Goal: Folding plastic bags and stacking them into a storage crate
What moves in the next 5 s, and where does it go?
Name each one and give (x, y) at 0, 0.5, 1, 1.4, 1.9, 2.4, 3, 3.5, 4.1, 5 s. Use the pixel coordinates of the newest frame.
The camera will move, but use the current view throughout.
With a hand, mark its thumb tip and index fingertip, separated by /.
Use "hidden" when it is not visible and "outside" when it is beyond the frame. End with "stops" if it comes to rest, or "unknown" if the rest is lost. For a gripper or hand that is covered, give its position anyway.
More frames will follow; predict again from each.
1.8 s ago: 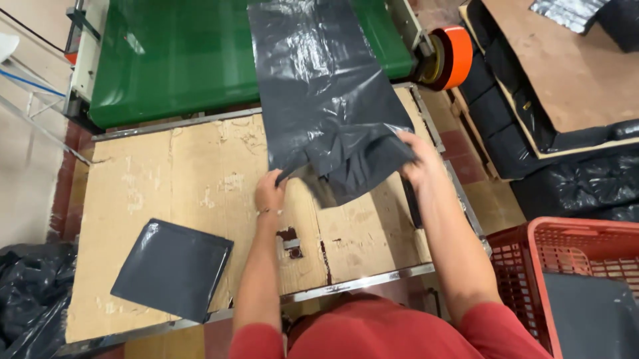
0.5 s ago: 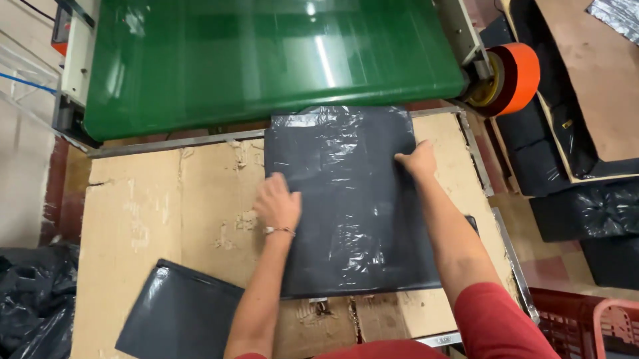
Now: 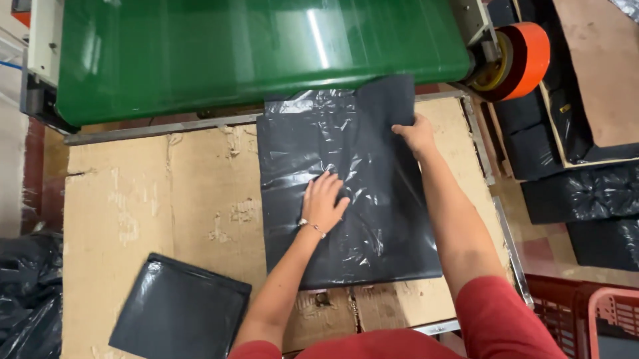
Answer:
dark grey plastic bag: (344, 189) (344, 231) (349, 234) (351, 242) (365, 264) (392, 257) (355, 308) (191, 307) (191, 311) outside
left hand: (348, 199)/(342, 182) (275, 207)/(263, 204) (261, 251)/(271, 234) (286, 297)/(281, 286) (373, 342)/(356, 333) (354, 245)/(339, 250) (298, 346)/(285, 343) (146, 303)/(128, 303) (167, 282)/(138, 271) outside
right hand: (388, 128)/(400, 119) (418, 239)/(411, 229) (427, 252)/(420, 237) (432, 284)/(423, 278) (370, 329)/(359, 318) (416, 285)/(411, 290) (370, 300)/(370, 276) (219, 327)/(230, 314) outside outside

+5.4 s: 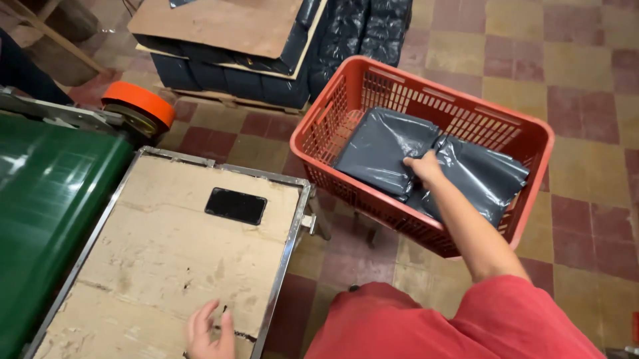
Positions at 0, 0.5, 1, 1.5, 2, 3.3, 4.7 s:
dark grey plastic bag: (386, 150) (387, 155) (381, 153) (365, 156) (365, 156) hidden hidden
left hand: (228, 313)/(218, 303) (388, 190)/(373, 180) (386, 179)/(376, 179) (339, 285)/(336, 282) outside outside outside
right hand: (404, 159)/(418, 152) (375, 153)/(375, 120) (371, 155)/(374, 121) (349, 144)/(350, 133) (183, 342)/(174, 328) (101, 259)/(101, 264) outside

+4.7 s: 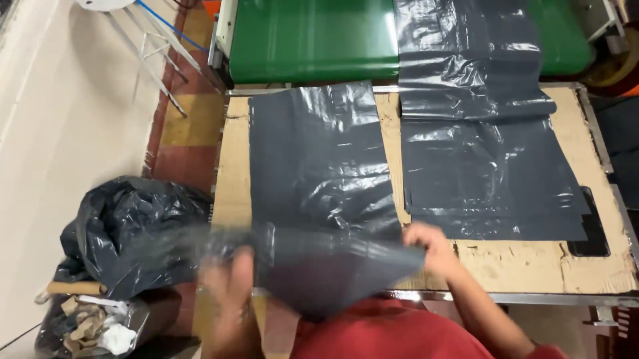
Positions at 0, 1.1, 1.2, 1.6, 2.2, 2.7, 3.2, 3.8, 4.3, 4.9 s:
dark grey plastic bag: (315, 199) (294, 153) (292, 159) (301, 173) (315, 176) (318, 179) (320, 174) (324, 162) (322, 163) (326, 204)
left hand: (249, 188)/(234, 168) (252, 254)/(243, 249) (257, 253)/(252, 252) (267, 245)/(262, 248) (264, 248)/(255, 247) (266, 249)/(261, 249) (266, 255)/(262, 251) (348, 196)/(337, 170) (264, 156)/(289, 155) (279, 180)/(258, 164)
right hand: (400, 259)/(405, 247) (390, 210)/(398, 201) (392, 227)/(399, 223) (391, 216)/(397, 212) (390, 236)/(396, 228) (388, 225)/(394, 223) (405, 229)/(411, 225) (365, 112)/(372, 91) (358, 122)/(360, 116) (378, 206)/(375, 197)

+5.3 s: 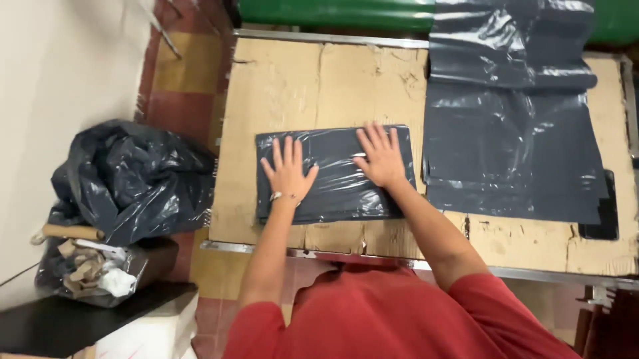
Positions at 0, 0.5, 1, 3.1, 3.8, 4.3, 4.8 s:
dark grey plastic bag: (334, 175) (333, 191) (328, 188) (317, 190) stops
dark grey plastic bag: (511, 105) (511, 105) (511, 105) (579, 209) (468, 136) (476, 125) (465, 132)
left hand: (315, 170)/(298, 143) (317, 261)/(305, 257) (284, 182)/(276, 172) (440, 290)/(444, 305) (420, 89)/(407, 85) (490, 180)/(488, 146) (516, 148)/(508, 120)
right hand: (353, 158)/(357, 130) (328, 258)/(320, 229) (385, 213)/(375, 208) outside (568, 73)/(581, 74) (534, 124)/(546, 97) (544, 75)/(568, 71)

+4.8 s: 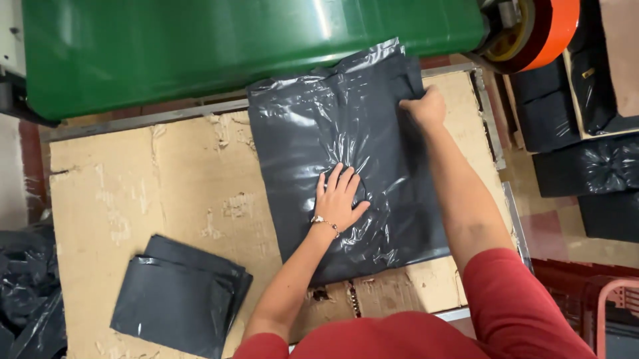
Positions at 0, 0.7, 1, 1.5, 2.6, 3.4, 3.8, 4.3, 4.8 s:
dark grey plastic bag: (182, 297) (182, 297) (182, 297) (182, 297) (182, 297) (182, 297) (188, 296) (135, 276) hidden
dark grey plastic bag: (344, 170) (369, 223) (367, 235) (366, 236) (381, 262) (415, 321) (323, 339) (162, 339) (167, 313)
left hand: (370, 205)/(357, 176) (240, 197)/(274, 185) (269, 252)/(248, 232) (281, 271)/(288, 269) (332, 242)/(346, 258) (360, 348)/(349, 326) (136, 302)/(128, 298) (81, 309)/(113, 289) (134, 295)/(121, 285)
right hand: (396, 106)/(419, 96) (459, 206)/(450, 195) (474, 238)/(448, 212) (465, 234)/(456, 236) (413, 303)/(410, 310) (432, 280)/(431, 268) (362, 321)/(365, 310) (219, 333)/(236, 322) (211, 312)/(229, 293)

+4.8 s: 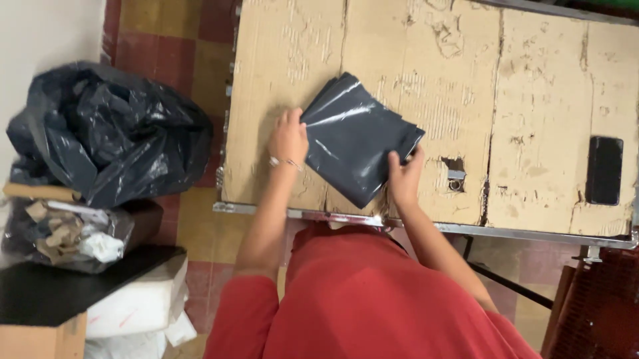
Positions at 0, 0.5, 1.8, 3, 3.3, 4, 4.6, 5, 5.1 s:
dark grey plastic bag: hidden hidden outside (378, 107) (363, 130) (335, 144) (332, 144) (363, 147) (387, 173)
left hand: (306, 125)/(301, 111) (338, 115)/(316, 98) (387, 48)/(383, 49) (308, 193)/(312, 197) (331, 193)/(330, 172) (300, 198)/(277, 182) (306, 218)/(301, 209) (246, 244)/(257, 228) (219, 300)/(240, 277)
right hand: (391, 154)/(415, 140) (347, 208)/(351, 170) (599, 170)/(601, 169) (435, 161)/(413, 173) (401, 176)/(411, 152) (395, 192)/(395, 192) (387, 190)/(387, 173) (439, 218)/(423, 204) (482, 263)/(458, 246)

